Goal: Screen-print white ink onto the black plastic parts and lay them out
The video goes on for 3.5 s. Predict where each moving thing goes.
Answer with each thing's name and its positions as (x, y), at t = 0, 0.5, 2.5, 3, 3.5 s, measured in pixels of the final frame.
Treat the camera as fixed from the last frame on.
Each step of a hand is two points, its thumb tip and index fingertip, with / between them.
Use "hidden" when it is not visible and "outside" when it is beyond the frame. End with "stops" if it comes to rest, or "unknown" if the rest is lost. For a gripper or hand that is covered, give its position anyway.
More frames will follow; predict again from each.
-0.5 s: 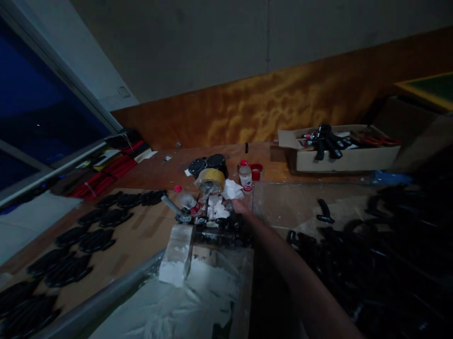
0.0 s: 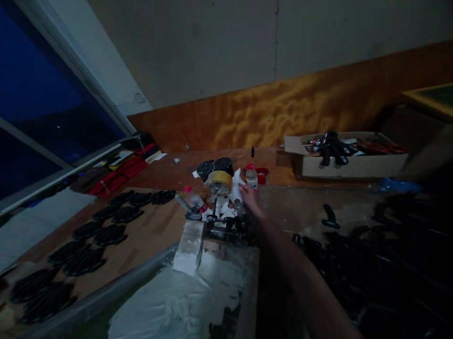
white tissue: (237, 186) (289, 248) hidden hidden (172, 337)
clear solvent bottle with red cap: (195, 200) (195, 200) (189, 198) (165, 208) (136, 316)
right hand: (241, 188)/(239, 185) (304, 267)/(304, 254) unknown

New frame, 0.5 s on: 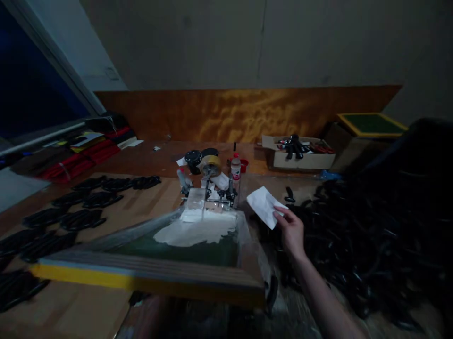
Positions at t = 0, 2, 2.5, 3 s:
white tissue: (265, 205) hidden hidden (180, 272)
clear solvent bottle with red cap: (184, 179) (181, 180) (161, 184) (148, 261)
left hand: (185, 283)/(183, 273) (189, 188)/(182, 178) (170, 194)/(167, 183) (145, 270)/(162, 251)

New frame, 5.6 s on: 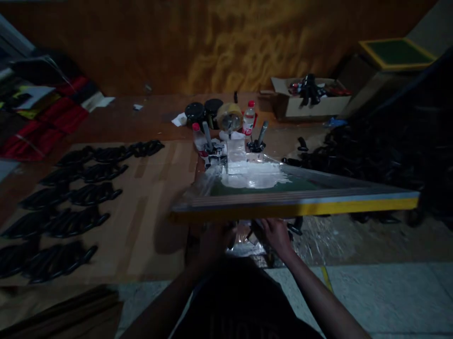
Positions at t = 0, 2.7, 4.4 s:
aluminium screen-printing frame: (273, 188) (273, 188) (260, 234)
left hand: (236, 233)/(229, 227) (219, 246)/(217, 236) (205, 222)/(212, 218)
right hand: (262, 218)/(255, 219) (276, 179)/(273, 167) unknown

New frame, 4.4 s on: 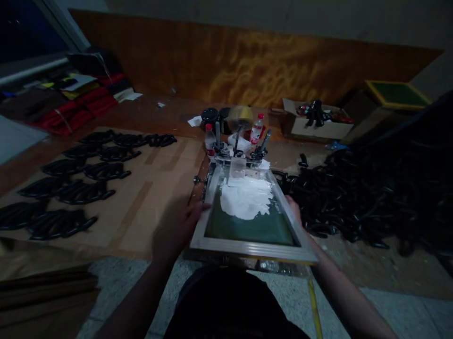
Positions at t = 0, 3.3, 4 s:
ink-covered squeegee: (237, 170) (237, 170) (242, 223)
left hand: (202, 203)/(208, 204) (205, 204)/(211, 202) (211, 216)/(210, 209)

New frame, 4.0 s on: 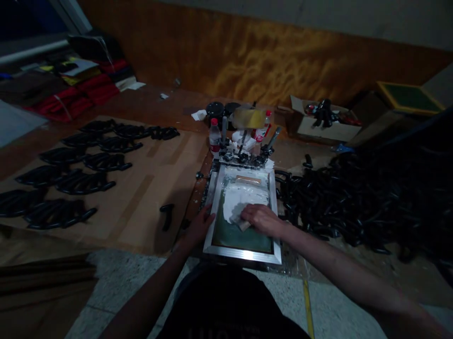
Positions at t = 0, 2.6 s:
aluminium screen-printing frame: (243, 212) (253, 210)
ink-covered squeegee: (246, 222) (247, 172)
left hand: (213, 214)/(212, 206) (207, 202)/(213, 200)
right hand: (248, 219)/(244, 220) (273, 202)/(266, 207)

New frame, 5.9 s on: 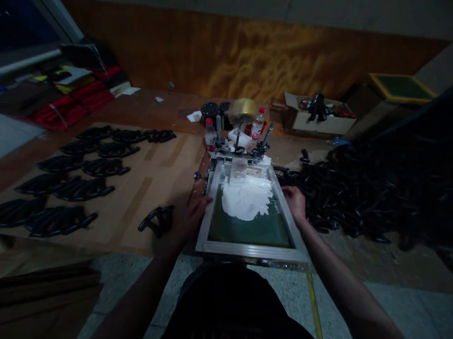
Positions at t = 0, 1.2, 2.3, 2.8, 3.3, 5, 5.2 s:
aluminium screen-printing frame: (248, 209) (244, 210) (265, 168) (265, 168) (249, 207) (274, 169) (274, 162)
ink-covered squeegee: (239, 170) (236, 181) (245, 145) stops
curved black plastic part: hidden hidden (291, 219) (237, 205) hidden (236, 205) (229, 205)
right hand: (278, 189)/(274, 182) (239, 184)/(236, 171) (289, 226)/(287, 228) (246, 209)/(238, 206) (277, 188)/(272, 185) (251, 204)/(253, 201) (242, 208)/(241, 203)

